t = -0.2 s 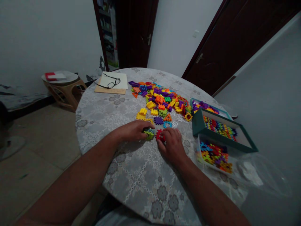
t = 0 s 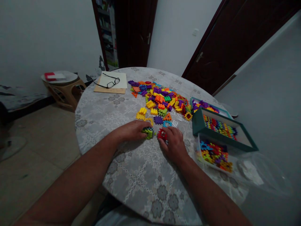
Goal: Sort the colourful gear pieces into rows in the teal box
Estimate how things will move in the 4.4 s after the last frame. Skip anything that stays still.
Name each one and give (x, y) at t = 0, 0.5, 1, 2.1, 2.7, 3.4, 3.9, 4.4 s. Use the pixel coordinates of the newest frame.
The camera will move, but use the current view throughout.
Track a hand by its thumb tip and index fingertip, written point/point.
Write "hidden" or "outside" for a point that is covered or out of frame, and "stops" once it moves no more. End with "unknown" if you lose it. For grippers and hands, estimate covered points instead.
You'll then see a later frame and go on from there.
lime green square gear: (149, 134) (151, 133) (152, 134) (155, 138) hidden hidden hidden hidden
light blue gear piece: (150, 130) (153, 130) (154, 131) (154, 136) hidden hidden hidden hidden
red gear piece: (161, 134) (154, 141) (154, 140) (159, 141) hidden hidden hidden hidden
left hand: (145, 135)/(154, 130) (152, 138)/(159, 133) (148, 138)/(160, 132) (154, 141)/(163, 130) (154, 127)/(154, 122) (149, 120)/(148, 118) (144, 116)/(145, 115) (148, 125)/(149, 120)
right hand: (161, 138)/(161, 129) (155, 143)/(152, 136) (155, 141)/(152, 136) (154, 145)/(154, 135) (223, 126)/(221, 119) (242, 142)/(232, 137) (240, 139)/(238, 138) unknown

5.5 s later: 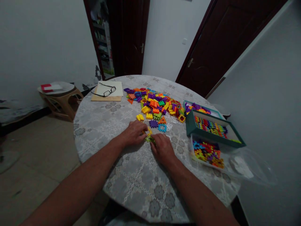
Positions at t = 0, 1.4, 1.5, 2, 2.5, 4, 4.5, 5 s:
lime green triangle piece: (150, 139) (197, 137) (201, 143) hidden hidden hidden hidden hidden
yellow ring gear: (149, 132) (140, 120) (139, 119) (144, 125) (157, 134) (154, 135) (152, 142) (153, 140)
yellow square gear: hidden (142, 125) (141, 124) (140, 124) (140, 125) (155, 133) (153, 140) (154, 138)
left hand: (146, 135)/(146, 132) (136, 126)/(142, 117) (136, 126)/(141, 116) (142, 129)/(147, 119) (141, 131)/(145, 123) (150, 137)/(152, 137) (151, 130)/(155, 123) (152, 128)/(153, 123)
right hand: (152, 143)/(149, 137) (199, 140)/(198, 134) (206, 147)/(205, 141) (160, 133)/(158, 126) (160, 135)/(157, 135) unknown

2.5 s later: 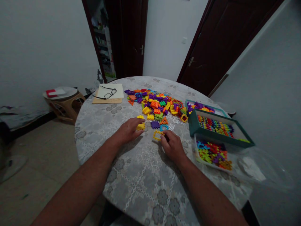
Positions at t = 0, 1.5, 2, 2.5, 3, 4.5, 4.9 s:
yellow ring gear: (159, 135) (155, 136) (153, 144) (155, 142) (156, 138) (155, 137) (154, 138)
yellow square gear: (141, 126) (156, 134) (153, 141) (155, 139) (156, 135) stops
purple square gear: (155, 125) (155, 125) (156, 124) (156, 125) (151, 128) (152, 132) (153, 133)
light blue ring gear: (164, 128) (164, 128) (164, 128) (164, 128) (164, 128) (165, 127) (156, 133)
left hand: (143, 132)/(147, 124) (152, 139)/(153, 138) (152, 131)/(157, 124) (154, 129)/(155, 124) (147, 126)/(148, 128) (150, 136)/(157, 129) (150, 135)/(157, 130)

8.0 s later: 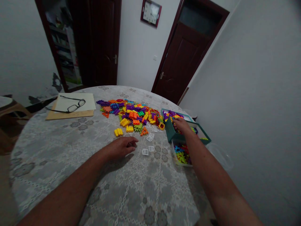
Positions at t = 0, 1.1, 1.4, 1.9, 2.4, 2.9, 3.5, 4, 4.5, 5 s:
yellow ridged block: (119, 132) (133, 142) (134, 145) (136, 149) (136, 150) (140, 147) (151, 139) (144, 153) (146, 149) (143, 155)
orange ridged block: hidden hidden hidden hidden hidden (140, 142) (146, 165) stops
orange ridged block: (133, 115) (133, 115) (133, 115) (133, 115) (137, 117) (135, 131) (142, 152) (140, 154) (141, 153) (137, 155)
yellow ridged block: (129, 129) (129, 129) (129, 129) (129, 129) (129, 129) (128, 146) (129, 149) (130, 152) stops
bunch of mixed colourful gears: hidden hidden hidden hidden (136, 124) (141, 134) (139, 136) stops
left hand: (136, 149)/(139, 144) (133, 146)/(137, 132) (138, 148)/(141, 135) (135, 122)/(131, 112) (142, 119)/(133, 114) (140, 133)/(136, 128) (135, 151)/(137, 143) (131, 145)/(135, 137) (124, 141)/(124, 139) (126, 161)/(131, 148)
right hand: (172, 120)/(173, 121) (141, 148)/(138, 139) (138, 151)/(134, 149) (141, 153)/(135, 149) (141, 154)/(135, 149) (144, 150)/(140, 147) (153, 143)/(149, 140) (144, 156)/(144, 154) (148, 153)/(141, 147) (140, 159)/(137, 152)

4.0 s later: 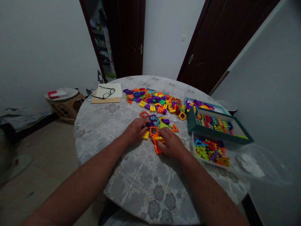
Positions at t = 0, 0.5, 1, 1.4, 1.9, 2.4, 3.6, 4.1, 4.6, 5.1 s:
yellow ridged block: (159, 138) (162, 135) (157, 140) (165, 137) (162, 148) (160, 148) (191, 116) hidden hidden hidden
orange ridged block: (158, 149) (158, 149) (158, 149) (158, 149) (155, 153) (153, 152) (184, 123) hidden hidden hidden
orange ridged block: (155, 139) (156, 138) (152, 139) (158, 135) (156, 148) (153, 148) (179, 114) (216, 100) hidden hidden
left hand: (147, 129)/(151, 123) (141, 125)/(141, 123) (141, 142)/(147, 132) (140, 139)/(143, 127) (132, 137)/(135, 134) (152, 134)/(152, 129) (142, 119)/(142, 118) (144, 127)/(144, 123) (145, 127)/(146, 124) (141, 137)/(144, 129)
right hand: (158, 141)/(158, 139) (163, 139)/(156, 132) (155, 143)/(152, 136) (159, 139)/(158, 136) (158, 152)/(156, 151) (155, 153)/(155, 150) (180, 115)/(183, 117) (214, 90)/(217, 92) (208, 92)/(207, 93) (150, 140)/(146, 134)

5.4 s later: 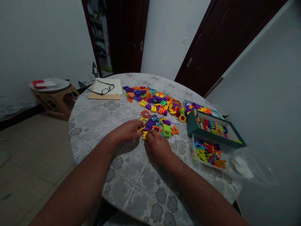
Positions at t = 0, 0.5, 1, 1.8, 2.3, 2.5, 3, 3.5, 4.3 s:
yellow ridged block: (145, 135) (149, 147) (176, 129) hidden hidden hidden hidden hidden hidden
yellow square gear: hidden (144, 123) (144, 123) (144, 123) (144, 123) (143, 122) (150, 126) (153, 135) (155, 140)
orange square frame gear: (157, 130) (157, 130) (157, 130) (157, 130) (157, 130) (157, 130) (157, 130) (159, 131) (156, 139)
left hand: (141, 133)/(144, 132) (141, 126)/(145, 122) (143, 123)/(146, 119) (142, 125)/(145, 124) (142, 122)/(142, 123) (143, 124)/(143, 123) (150, 128)/(150, 128) (150, 136)/(150, 138) (151, 140)/(154, 139)
right hand: (147, 142)/(144, 139) (148, 151)/(145, 141) (178, 128)/(178, 129) (199, 107)/(195, 107) (156, 151)/(158, 135) (156, 144)/(158, 131) (166, 133)/(165, 125) (160, 136)/(160, 129) (161, 144)/(160, 145)

